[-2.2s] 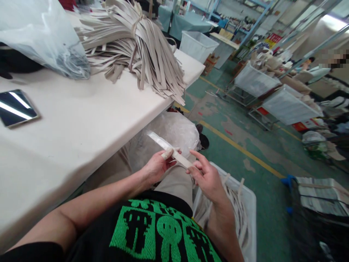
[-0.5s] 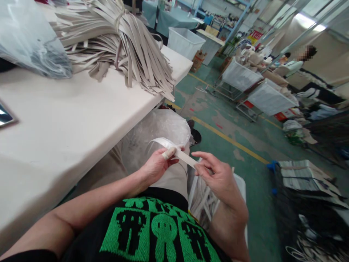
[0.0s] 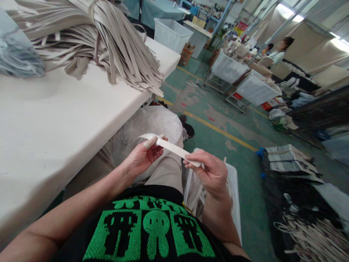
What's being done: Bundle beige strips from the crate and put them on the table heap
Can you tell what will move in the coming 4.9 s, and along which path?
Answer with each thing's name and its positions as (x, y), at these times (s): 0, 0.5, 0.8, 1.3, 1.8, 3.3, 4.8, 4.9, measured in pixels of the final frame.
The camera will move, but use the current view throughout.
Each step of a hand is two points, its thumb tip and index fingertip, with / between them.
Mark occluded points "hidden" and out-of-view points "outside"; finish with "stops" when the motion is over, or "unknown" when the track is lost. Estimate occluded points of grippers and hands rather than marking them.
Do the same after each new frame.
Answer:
single beige strip: (170, 147) (174, 150) (194, 146) (180, 145) (181, 161) (184, 151) (220, 187) (216, 187)
clear plastic film strip: (147, 137) (151, 143) (164, 133) (158, 136) (155, 143) (164, 157) hidden hidden
left hand: (157, 137)/(162, 137) (158, 142)/(165, 142) (162, 129)/(174, 129) (166, 136)/(172, 138) (154, 137)/(163, 138) (169, 160)/(166, 160) (134, 162)/(126, 164) (135, 168)/(128, 169)
right hand: (190, 168)/(187, 159) (188, 158)/(181, 155) (216, 160)/(207, 155) (193, 156)/(183, 151) (196, 159)/(187, 161) (203, 155)/(193, 153) (224, 202)/(222, 198) (218, 191)/(215, 186)

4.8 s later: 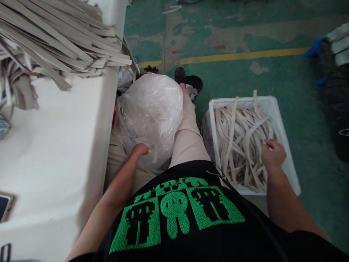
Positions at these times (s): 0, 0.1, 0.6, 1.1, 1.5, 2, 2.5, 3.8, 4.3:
clear plastic film strip: hidden hidden (150, 134) (143, 141) (145, 139) (160, 134) (137, 129) (143, 126) (154, 129)
left hand: (153, 148)/(147, 154) (156, 153)/(150, 157) (152, 142)/(154, 145) (146, 148)/(154, 155) (152, 151)/(156, 157) (143, 149)/(146, 148) (133, 131)/(131, 119) (156, 144)/(156, 142) (158, 147)/(161, 152)
right hand: (265, 145)/(260, 142) (253, 138)/(248, 134) (187, 131)/(182, 131) (138, 147)/(133, 144) (137, 120)/(134, 124) (183, 96)/(180, 91) (139, 134)/(139, 139) (134, 107)/(132, 111) (149, 96)/(145, 97)

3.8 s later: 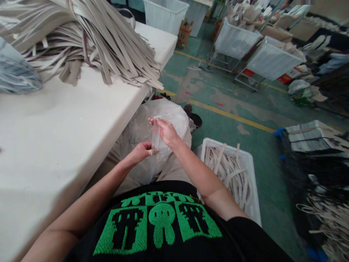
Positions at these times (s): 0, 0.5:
clear plastic film strip: (155, 135) (161, 141)
left hand: (160, 153)/(158, 152) (159, 157)/(158, 163)
right hand: (155, 118)/(152, 120) (167, 115)/(165, 115)

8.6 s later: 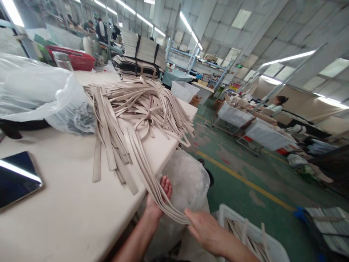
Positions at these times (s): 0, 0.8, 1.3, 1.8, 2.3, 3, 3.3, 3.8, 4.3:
clear plastic film strip: hidden hidden hidden hidden (165, 199) (172, 201) (167, 194) (182, 194) (187, 206)
bunch of beige strips: (153, 186) (181, 214) (182, 227) (185, 234) (187, 235) (188, 221) (194, 232) (197, 223) (198, 224)
left hand: (160, 183)/(161, 177) (177, 192)/(178, 190) (162, 183)/(164, 185) unknown
right hand: (191, 225)/(186, 224) outside/(201, 232) (183, 245)/(184, 249) (181, 227)/(174, 238) (185, 244)/(183, 243) (183, 227)/(181, 228) (190, 246)/(194, 253) (195, 235)/(196, 242) (194, 238)/(195, 247)

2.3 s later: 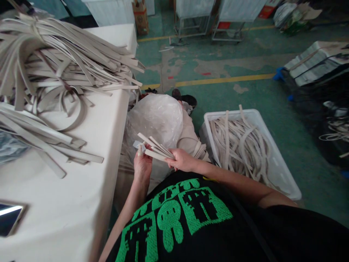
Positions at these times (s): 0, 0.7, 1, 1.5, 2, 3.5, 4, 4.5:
clear plastic film strip: (138, 146) (143, 144) (135, 143) (141, 136) (146, 141) (147, 140) (160, 149) (137, 128)
bunch of beige strips: (166, 154) (164, 147) (169, 150) (165, 145) (162, 146) (162, 145) (181, 141) (214, 138)
left hand: (142, 143)/(144, 144) (152, 145)/(151, 148) (147, 144)/(145, 147) (154, 144)/(153, 147) (152, 147)/(152, 147) (159, 147)/(157, 147) (146, 143)/(155, 141) (145, 134)/(144, 131)
right hand: (164, 161)/(165, 160) (161, 153)/(162, 153) (167, 159)/(172, 161) (165, 153)/(169, 155) (163, 155)/(167, 159) (160, 149)/(164, 152) (176, 155)/(175, 155) (207, 148)/(200, 148)

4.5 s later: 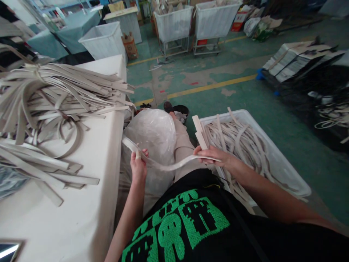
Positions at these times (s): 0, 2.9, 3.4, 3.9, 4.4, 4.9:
bunch of beige strips: (204, 144) hidden hidden (255, 152) (182, 141) (182, 141)

